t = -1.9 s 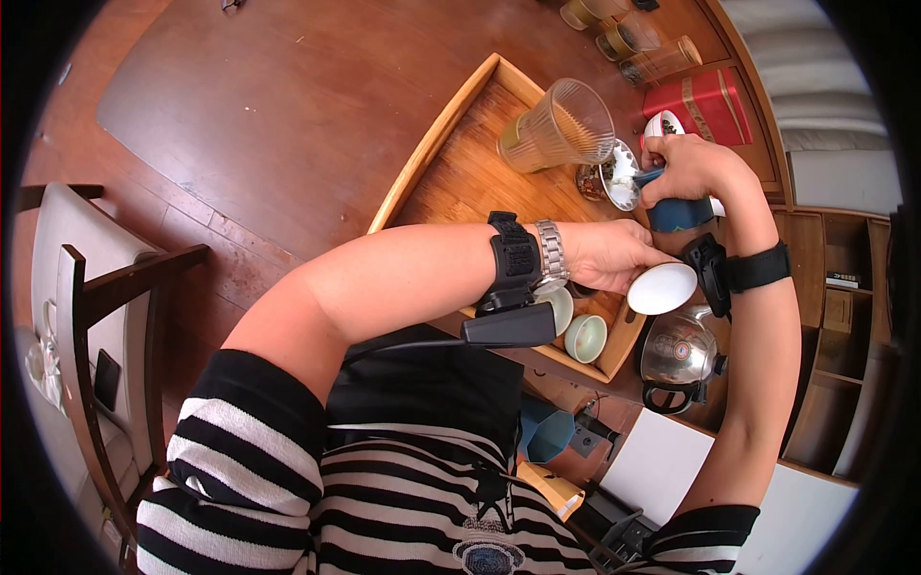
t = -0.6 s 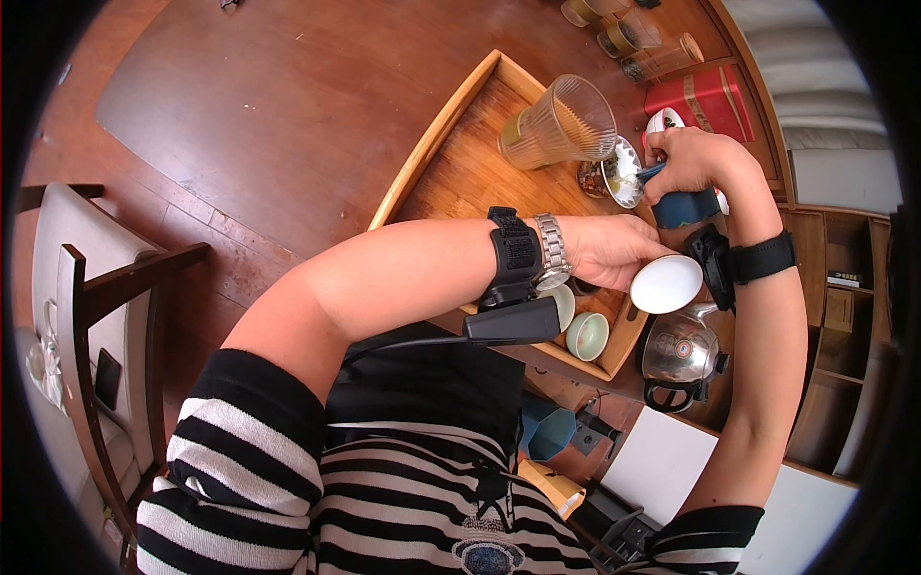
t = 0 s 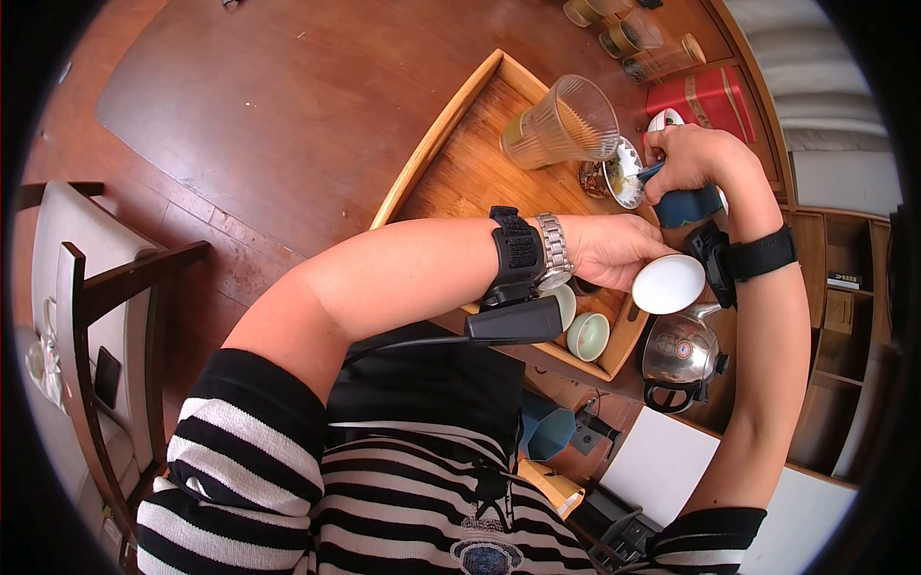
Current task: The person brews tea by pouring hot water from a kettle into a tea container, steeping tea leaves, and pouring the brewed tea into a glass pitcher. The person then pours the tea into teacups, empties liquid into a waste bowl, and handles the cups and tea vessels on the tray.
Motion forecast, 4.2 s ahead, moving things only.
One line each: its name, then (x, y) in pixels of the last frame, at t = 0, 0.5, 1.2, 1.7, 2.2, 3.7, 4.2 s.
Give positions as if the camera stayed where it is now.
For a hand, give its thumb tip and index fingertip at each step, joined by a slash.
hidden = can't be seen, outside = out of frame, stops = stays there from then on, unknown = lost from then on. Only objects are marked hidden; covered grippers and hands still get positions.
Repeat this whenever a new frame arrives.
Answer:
blue lidded teapot: (685, 200) (685, 197) (687, 198) (684, 199) (676, 229) (690, 254) (689, 256)
gaiwan lid with red knob: (669, 285) (670, 284) (669, 282) (665, 274) (651, 280) (642, 190) (672, 207)
left hand: (683, 249)/(690, 268) (682, 250)/(689, 267) (682, 249)/(690, 264) (679, 242)/(679, 249) (670, 258)/(662, 236) (643, 176)/(664, 147) (684, 173)/(710, 131)
right hand: (657, 202)/(660, 162) (658, 204)/(661, 162) (658, 202)/(661, 160) (677, 203)/(683, 158) (662, 232)/(690, 202) (659, 240)/(691, 218) (659, 241)/(691, 217)

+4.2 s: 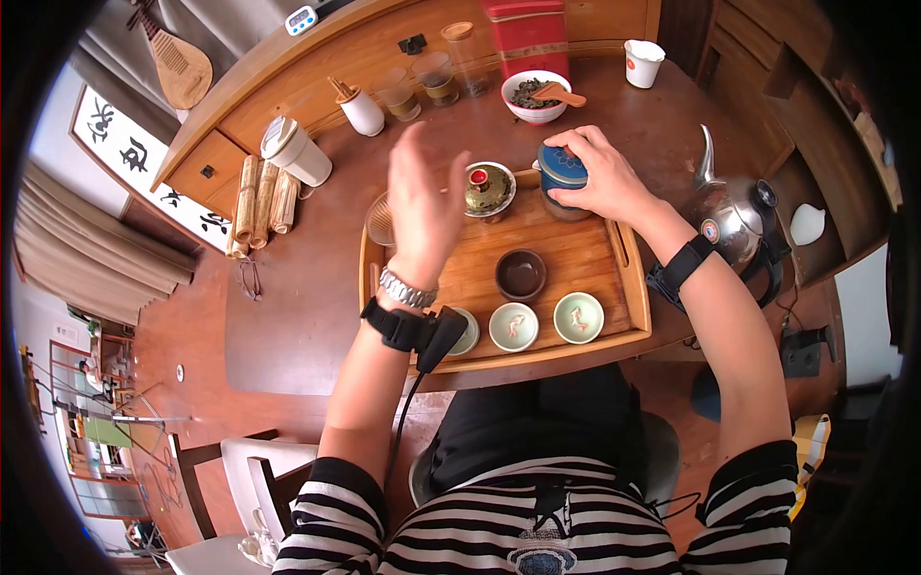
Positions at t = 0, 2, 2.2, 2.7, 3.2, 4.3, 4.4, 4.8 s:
gaiwan lid with red knob: (484, 187) (472, 193) (473, 192) (474, 193) (458, 183) (415, 194) stops
patterned gaiwan bowl: (486, 198) (486, 198) (486, 198) (482, 193) (470, 185) (422, 194) stops
ribbed glass pitcher: (381, 221) (402, 222) stops
left hand: (460, 160)/(420, 129) (368, 204)/(374, 198) (369, 203)/(375, 198) (372, 204)/(377, 197) (372, 204)/(379, 198) (365, 204)/(383, 198) stops
right hand: (557, 193)/(552, 146) (478, 183)/(479, 167) (477, 191)/(483, 171) (471, 216)/(482, 175) (460, 207)/(464, 168) (432, 207)/(387, 178) (432, 205)/(384, 179) (433, 205)/(380, 187)

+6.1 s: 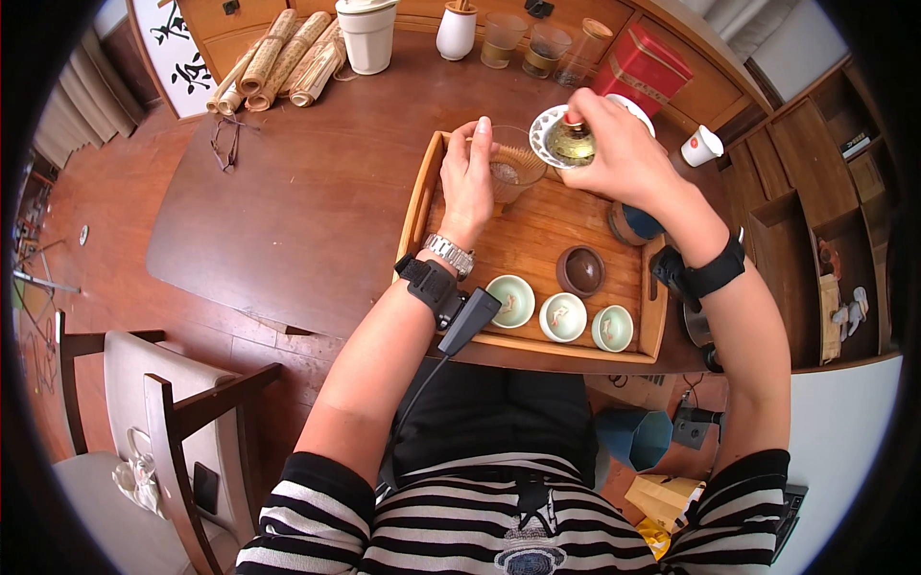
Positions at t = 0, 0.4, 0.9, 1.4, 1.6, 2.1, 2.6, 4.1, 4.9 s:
gaiwan lid with red knob: (570, 141) (583, 173) (581, 184) (587, 185) stops
patterned gaiwan bowl: (560, 144) (574, 180) (573, 186) stops
ribbed glass pitcher: (509, 165) (509, 165) (510, 163) (510, 165) (509, 165) (507, 168) (501, 167) (499, 164) (555, 205)
brown clay cup: (581, 270) (581, 270) (581, 270) (581, 270) (581, 270) (579, 266) (581, 270) (588, 253) (583, 251)
left hand: (483, 121)/(484, 128) (481, 121)/(482, 127) (478, 120)/(482, 127) (481, 122)/(486, 128) (483, 124)/(487, 128) (495, 132)/(487, 129) (479, 131)/(487, 135) (516, 202)/(508, 155) (543, 225)/(557, 166)
right hand: (569, 167)/(575, 116) (573, 194)/(602, 161) (567, 202)/(600, 175) (575, 213)/(606, 179) (568, 260)/(604, 218) (558, 282)/(589, 241) (594, 181)/(606, 162) (573, 280)/(597, 234) (561, 269)/(601, 227)

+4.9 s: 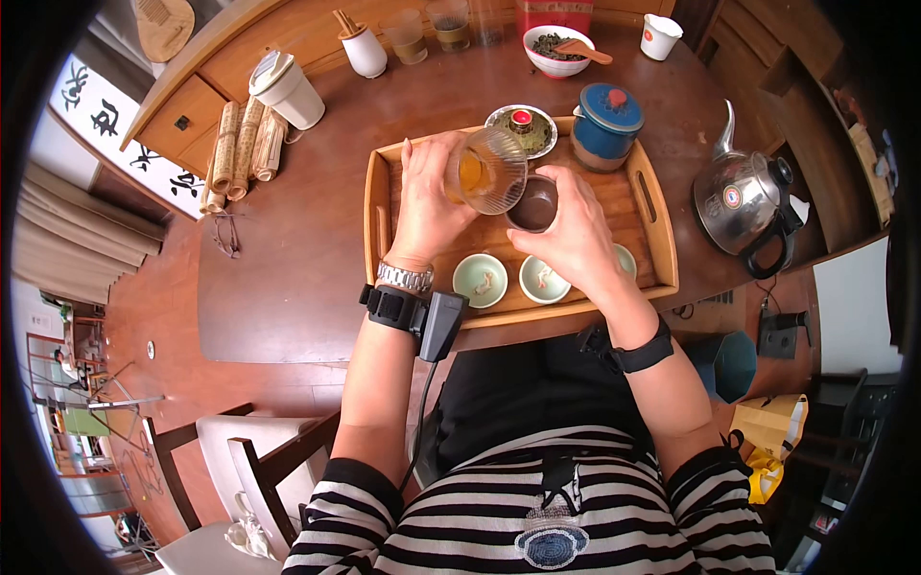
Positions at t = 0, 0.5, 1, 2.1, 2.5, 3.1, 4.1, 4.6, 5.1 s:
ribbed glass pitcher: (485, 171) (491, 178) (494, 179) (470, 150) (417, 135) stops
brown clay cup: (532, 204) (529, 205) (526, 206) (525, 210) (500, 258) (491, 270) (510, 255) (567, 257) (566, 262)
left hand: (486, 195)/(464, 135) (477, 193)/(473, 136) (473, 188)/(477, 137) (478, 183)/(446, 131) (447, 164)/(410, 129) (444, 163)/(406, 131) stops
right hand: (517, 231)/(543, 171) (514, 231)/(539, 172) (512, 230)/(537, 174) (504, 237)/(530, 181) (488, 289)/(496, 225) (492, 295)/(480, 233) (499, 287)/(503, 222) (561, 287)/(562, 218) (571, 284)/(555, 227)

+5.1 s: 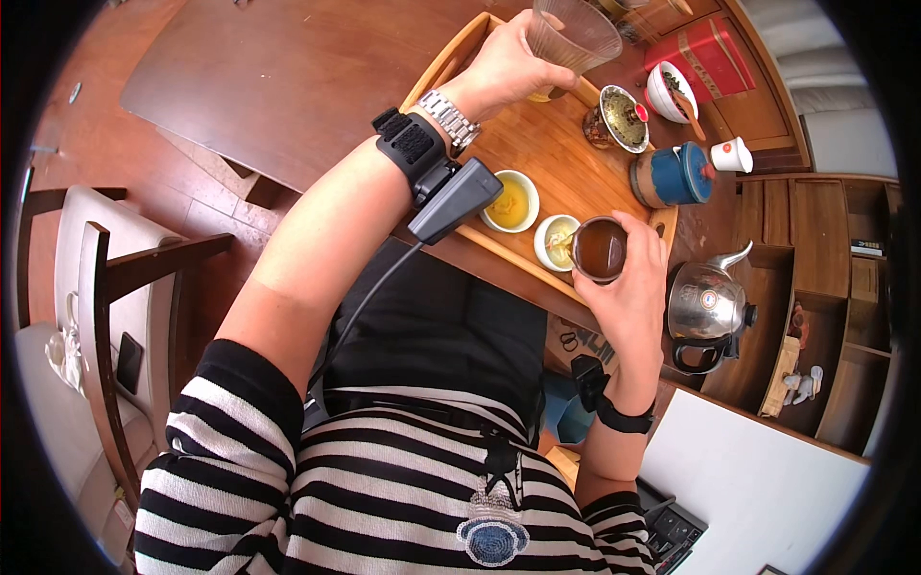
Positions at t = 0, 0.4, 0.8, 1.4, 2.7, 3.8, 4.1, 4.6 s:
ribbed glass pitcher: (568, 42) (570, 43) (574, 46) (609, 131) (628, 144) (556, 54) stops
brown clay cup: (600, 249) (586, 246) (614, 233) (611, 205) (620, 212) (633, 283) (626, 272) (658, 257)
left hand: (571, 79)/(558, 28) (573, 80)/(559, 30) (578, 88)/(566, 37) (577, 134)/(627, 92) (610, 117)/(660, 120) (569, 84)/(551, 42) stops
right hand: (586, 268)/(618, 215) (586, 272)/(597, 211) (590, 248)/(623, 202) (582, 214)/(624, 181) (592, 223)/(641, 192) (634, 295)/(643, 253) (627, 290)/(624, 251) (633, 264)/(665, 235)

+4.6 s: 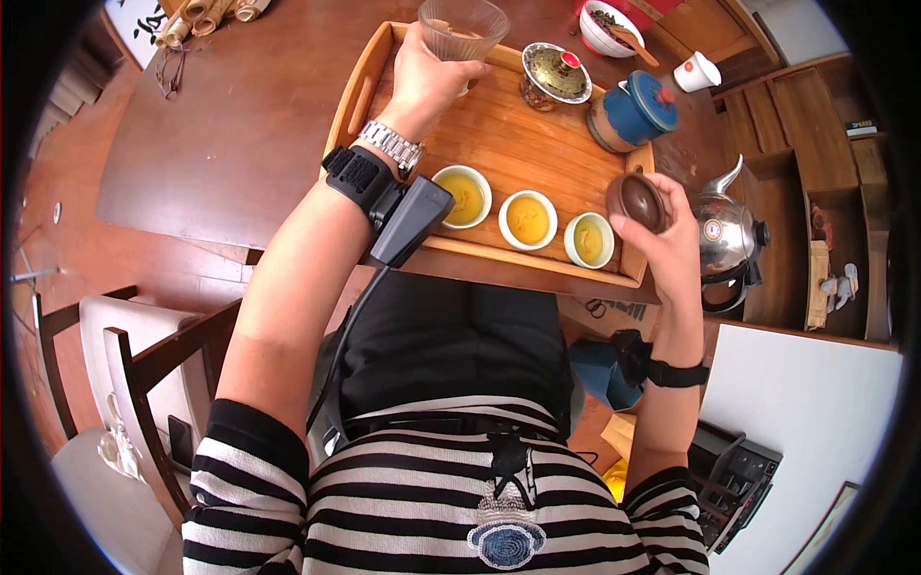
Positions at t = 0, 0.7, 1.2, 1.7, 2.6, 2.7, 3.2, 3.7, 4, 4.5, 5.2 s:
brown clay cup: (636, 204) (542, 154) stops
pale green teacup: (589, 240) (589, 240) (589, 240) (589, 240) (589, 240) (589, 240) (589, 240) (592, 238) (593, 232) (606, 207) (585, 158)
left hand: (486, 68)/(450, 30) (493, 75)/(458, 31) (488, 73)/(452, 29) (500, 73)/(448, 22) (372, 16)/(385, 45) (374, 16)/(387, 46) (372, 19)/(382, 47) (374, 18)/(383, 49) (375, 19)/(386, 52) (378, 16)/(392, 48) (377, 15)/(395, 45)
right hand: (610, 220)/(637, 179) (523, 171)/(565, 134) (604, 189)/(632, 175) (628, 215)/(643, 211) (634, 219)/(646, 216) (634, 219)/(645, 216) (630, 220)/(643, 213) (578, 254)/(624, 210) (578, 245)/(626, 203) (586, 221)/(631, 185) (566, 177)/(605, 133)

